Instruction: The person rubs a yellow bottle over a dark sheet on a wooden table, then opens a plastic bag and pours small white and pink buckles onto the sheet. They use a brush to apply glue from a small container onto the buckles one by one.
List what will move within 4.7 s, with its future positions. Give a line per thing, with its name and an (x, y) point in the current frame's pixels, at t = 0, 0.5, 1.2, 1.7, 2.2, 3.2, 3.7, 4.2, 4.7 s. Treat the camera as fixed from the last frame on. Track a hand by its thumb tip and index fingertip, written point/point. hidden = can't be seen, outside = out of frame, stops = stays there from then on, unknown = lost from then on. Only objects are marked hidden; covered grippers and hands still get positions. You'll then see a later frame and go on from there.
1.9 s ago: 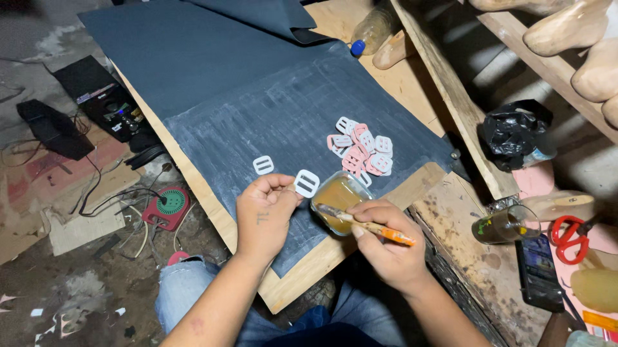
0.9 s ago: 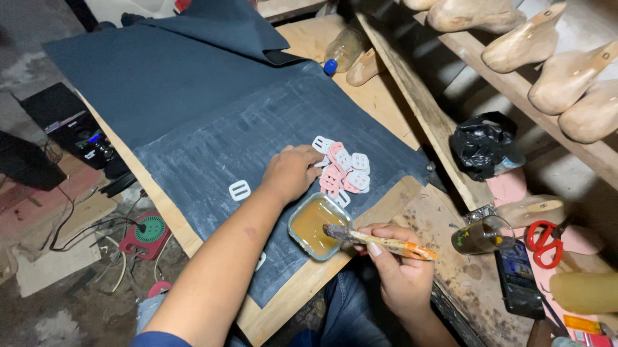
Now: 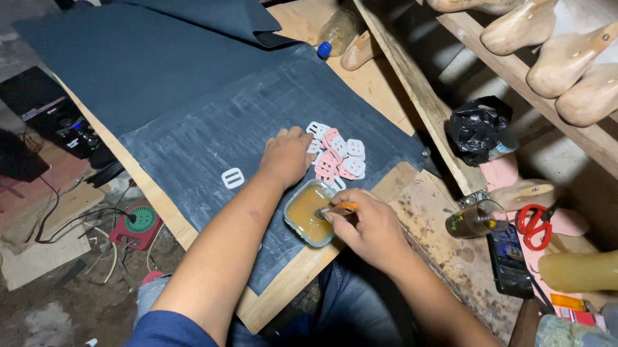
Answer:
glue brush with orange handle: (336, 209) (384, 232) (353, 224) (342, 233) (341, 235) (379, 229) (390, 228) (368, 205) (357, 217)
white slotted buckle: (305, 147) (295, 145) (294, 213) (296, 210) (294, 212) (258, 160) stops
white slotted buckle: hidden (310, 157) (310, 157) (310, 157) (310, 157) (310, 157) (310, 154) (312, 188) (305, 198)
left hand: (313, 156)/(310, 139) (299, 154)/(291, 135) (280, 212)/(282, 200) (287, 219)/(292, 206) (283, 214)/(287, 205) (250, 156)/(252, 146) (304, 156)/(307, 147) (296, 194)/(298, 184) (292, 205)/(297, 196)
right hand: (332, 216)/(339, 201) (382, 240)/(376, 223) (336, 231)/(336, 217) (325, 237)/(326, 224) (324, 238)/(325, 225) (363, 231)/(363, 219) (376, 230)/(376, 217) (353, 208)/(354, 193) (337, 219)/(340, 206)

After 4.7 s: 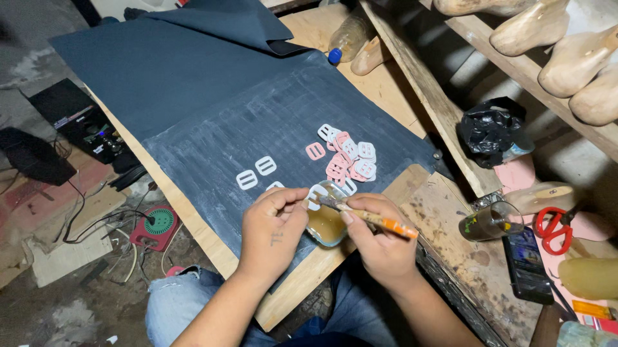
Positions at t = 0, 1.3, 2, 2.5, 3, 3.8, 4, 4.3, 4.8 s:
glue brush with orange handle: (367, 216) (358, 233) (363, 221) (343, 242) (362, 214) (402, 219) (398, 218) (371, 217) (368, 211)
white slotted buckle: (317, 197) (311, 197) (299, 195) (305, 203) (313, 201) (273, 170) (265, 164) stops
pink and white slotted buckle: (315, 150) (315, 150) (315, 150) (315, 150) (315, 150) (315, 150) (316, 149) (315, 145) (280, 184)
left hand: (304, 204)/(308, 195) (302, 207)/(306, 197) (290, 201)/(291, 193) (295, 210)/(298, 203) (298, 212)/(304, 202) (272, 150)/(276, 146) (308, 153)/(308, 139) (307, 149)/(309, 145) (271, 191)/(273, 182)
right hand: (348, 217)/(351, 205) (341, 231)/(344, 217) (344, 224)/(348, 211) (324, 232)/(326, 219) (344, 220)/(345, 206) (385, 220)/(385, 208) (384, 223)/(389, 208) (361, 224)/(367, 212) (355, 222)/(360, 209)

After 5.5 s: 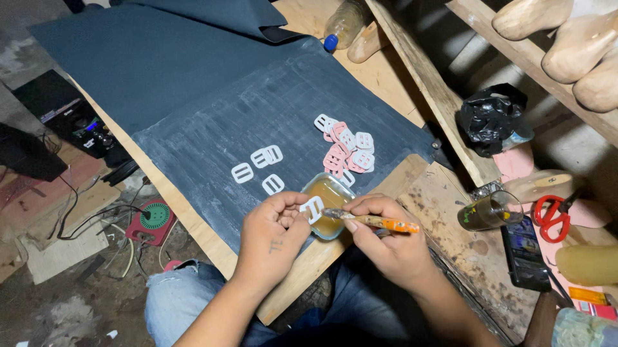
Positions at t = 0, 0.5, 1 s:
glue brush with orange handle: (371, 221) (354, 239) (373, 217)
pink and white slotted buckle: (311, 209) (315, 204) (315, 196)
left hand: (307, 215)/(311, 202) (308, 211)/(310, 197) (307, 204)/(306, 190)
right hand: (353, 226)/(357, 210) (338, 235)/(342, 223) (354, 221)/(360, 208)

